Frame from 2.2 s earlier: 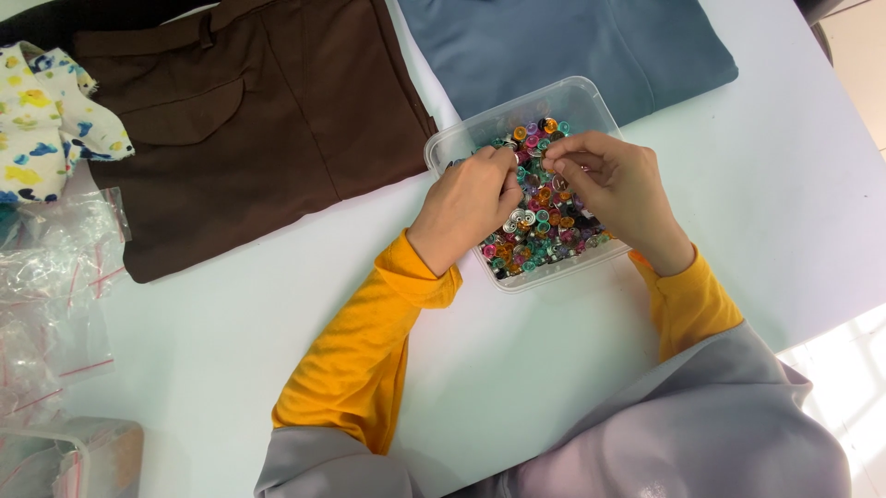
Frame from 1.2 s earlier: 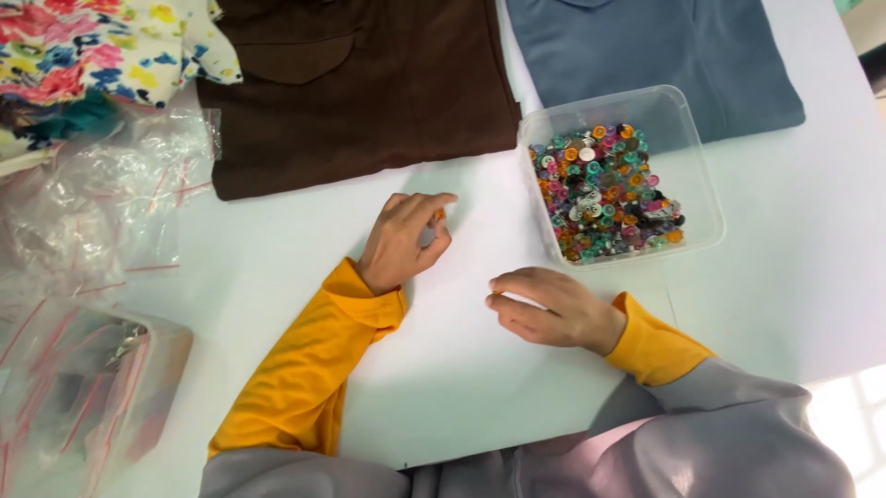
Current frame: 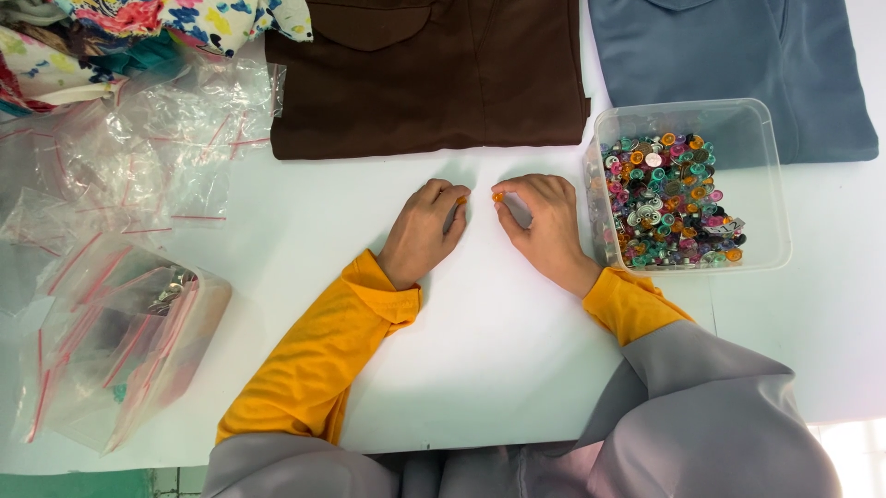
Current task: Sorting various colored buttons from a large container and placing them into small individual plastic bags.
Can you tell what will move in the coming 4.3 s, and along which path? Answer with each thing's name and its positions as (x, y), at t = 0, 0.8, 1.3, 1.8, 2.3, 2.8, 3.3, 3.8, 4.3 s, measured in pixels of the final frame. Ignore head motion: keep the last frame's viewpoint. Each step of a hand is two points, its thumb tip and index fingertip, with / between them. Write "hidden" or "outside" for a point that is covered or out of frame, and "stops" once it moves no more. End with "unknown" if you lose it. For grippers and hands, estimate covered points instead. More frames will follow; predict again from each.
orange button: hidden hidden hidden hidden (687, 133) (679, 130) (677, 121) (509, 161) (389, 190)
orange button: hidden hidden hidden hidden (704, 126) (699, 121) (638, 178) (573, 237) (434, 205)
left hand: (462, 207)/(467, 192) (523, 231)/(533, 210) (613, 168)/(623, 169) (614, 164)/(610, 181) (660, 157)/(665, 132) (659, 143)/(657, 132) (646, 135)/(664, 126) (494, 144)/(500, 134) (393, 195)/(398, 187)
right hand: (499, 202)/(493, 190) (520, 287)/(520, 287) (629, 183)/(625, 158) (650, 179)/(655, 192) (701, 133)/(681, 112) (699, 128)/(682, 113) (690, 113)/(695, 110) (565, 242)/(557, 227) (432, 207)/(431, 201)

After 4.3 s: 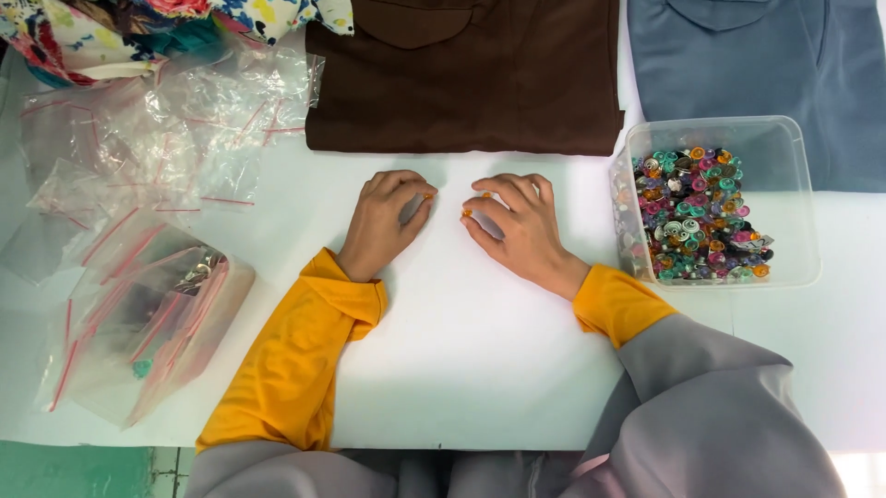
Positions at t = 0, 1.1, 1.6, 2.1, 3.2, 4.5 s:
orange button: (429, 195) (406, 193) stops
orange button: (467, 212) (446, 199) stops
left hand: (428, 200)/(433, 191) (407, 202)/(412, 190) (408, 203)/(412, 188) (407, 199)/(411, 180) (674, 256)/(687, 231) (707, 220)/(750, 155)
right hand: (467, 214)/(468, 208) (479, 202)/(487, 177) (485, 205)/(482, 187) (523, 205)/(519, 192) (691, 239)/(707, 176) (761, 195)/(750, 167)

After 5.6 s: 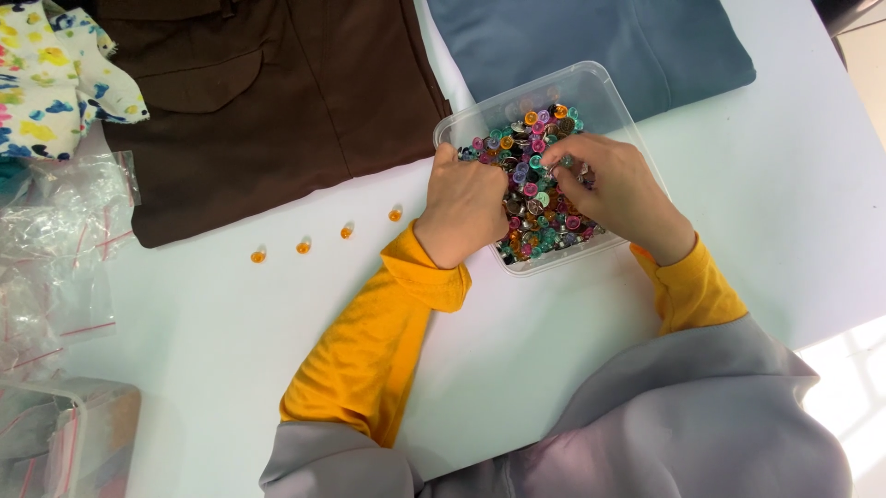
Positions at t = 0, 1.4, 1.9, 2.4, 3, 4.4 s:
orange button: hidden hidden hidden (343, 268) hidden (350, 246)
orange button: hidden (556, 152) (468, 203) (393, 247) (399, 232) (395, 233)
left hand: (489, 211)/(489, 210) (501, 173)/(501, 169) (418, 277)/(422, 282) (339, 278)/(339, 269) (343, 256)/(344, 244) (495, 192)/(496, 178)
right hand: (559, 176)/(548, 167) (558, 165)/(550, 143) (484, 279)/(480, 273) (382, 257)/(373, 249) (392, 244)/(386, 231) (531, 220)/(518, 185)

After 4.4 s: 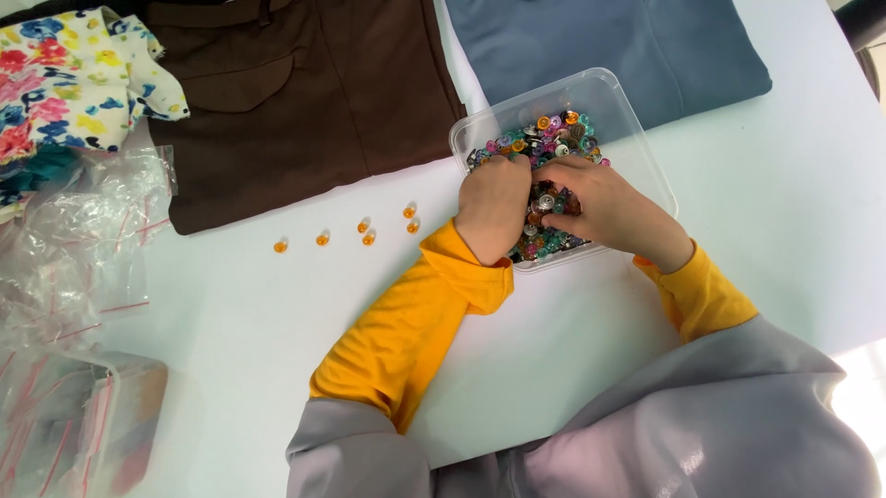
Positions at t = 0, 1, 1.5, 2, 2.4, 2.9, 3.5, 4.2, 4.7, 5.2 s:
orange button: hidden hidden hidden hidden (520, 161) (334, 257) (286, 270) stops
orange button: hidden hidden (563, 171) (559, 179) (485, 242) (391, 321) (335, 254) stops
left hand: (509, 193)/(511, 179) (517, 177)/(530, 160) (493, 186)/(500, 180) (507, 170)/(505, 177) (534, 161)/(508, 172) (326, 264)/(318, 255) (276, 285)/(275, 273) (255, 286)/(242, 264) (356, 267)/(362, 254) (541, 212)/(543, 204)
right hand: (542, 219)/(531, 185) (560, 202)/(551, 187) (562, 181)/(553, 166) (554, 187)/(556, 175) (553, 167)/(564, 169) (373, 332)/(362, 326) (309, 269)/(306, 263) (314, 276)/(307, 263) (435, 226)/(440, 212) (577, 225)/(565, 181)

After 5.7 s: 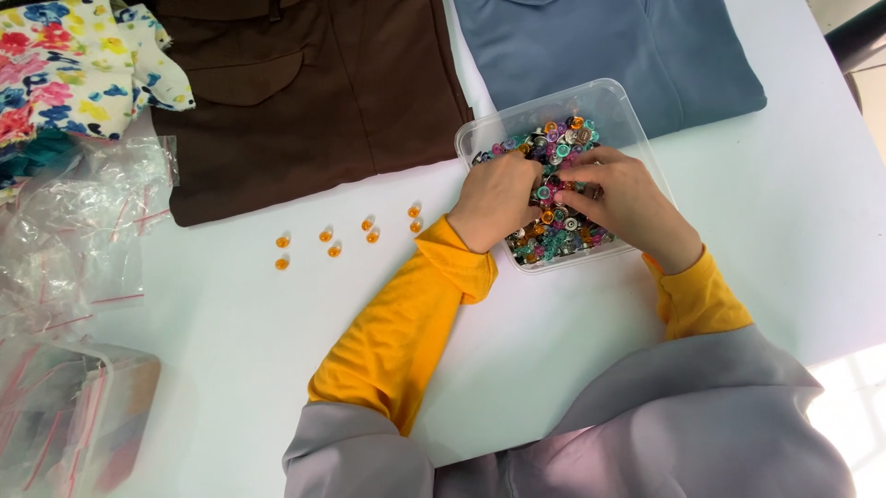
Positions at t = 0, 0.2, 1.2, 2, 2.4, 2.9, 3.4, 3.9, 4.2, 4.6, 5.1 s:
orange button: hidden hidden hidden (513, 163) (290, 266) (236, 290) (244, 283) (227, 294) stops
orange button: hidden (569, 184) (571, 165) (441, 223) (364, 258) (251, 260) (259, 252) (243, 260) stops
small clear zip bag: hidden hidden hidden hidden hidden hidden hidden hidden hidden (74, 311) (111, 302)
left hand: (534, 202)/(523, 196) (530, 208)/(526, 188) (529, 216)/(529, 217) (515, 176)/(523, 146) (295, 275)/(292, 260) (235, 298)/(233, 289) (243, 294)/(233, 276) (232, 306)/(219, 287) (174, 322)/(127, 295) (196, 304)/(163, 283) (168, 314)/(126, 285)
right hand: (561, 195)/(553, 178) (561, 199)/(555, 173) (579, 178)/(563, 162) (569, 163)/(558, 152) (359, 268)/(340, 265) (246, 267)/(236, 264) (254, 262)/(235, 253) (239, 270)/(220, 267) (130, 341)/(123, 326) (83, 351)/(108, 300) (122, 336)/(121, 296)

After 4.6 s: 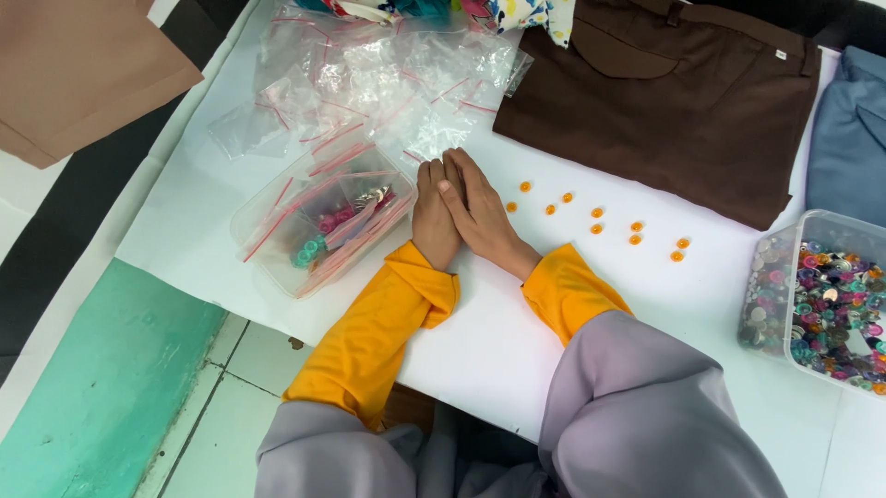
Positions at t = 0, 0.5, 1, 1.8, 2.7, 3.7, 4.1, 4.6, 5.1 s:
small clear zip bag: (443, 142) (468, 154) (506, 169) (526, 204) (531, 203) (533, 219) (524, 208) (492, 174) (486, 212)
left hand: (456, 192)/(452, 160) (462, 188)/(467, 147) (501, 186)/(511, 165) (527, 156)/(542, 151) (536, 206)/(527, 202) (529, 232)/(549, 188) (528, 222)/(537, 180) (522, 186)/(508, 158) (470, 179)/(533, 179)
right hand: (440, 176)/(451, 149) (480, 186)/(478, 155) (521, 198)/(515, 151) (538, 242)/(513, 232) (539, 241)/(542, 207) (555, 226)/(534, 217) (541, 237)/(525, 216) (524, 215)/(512, 207) (531, 228)/(524, 222)

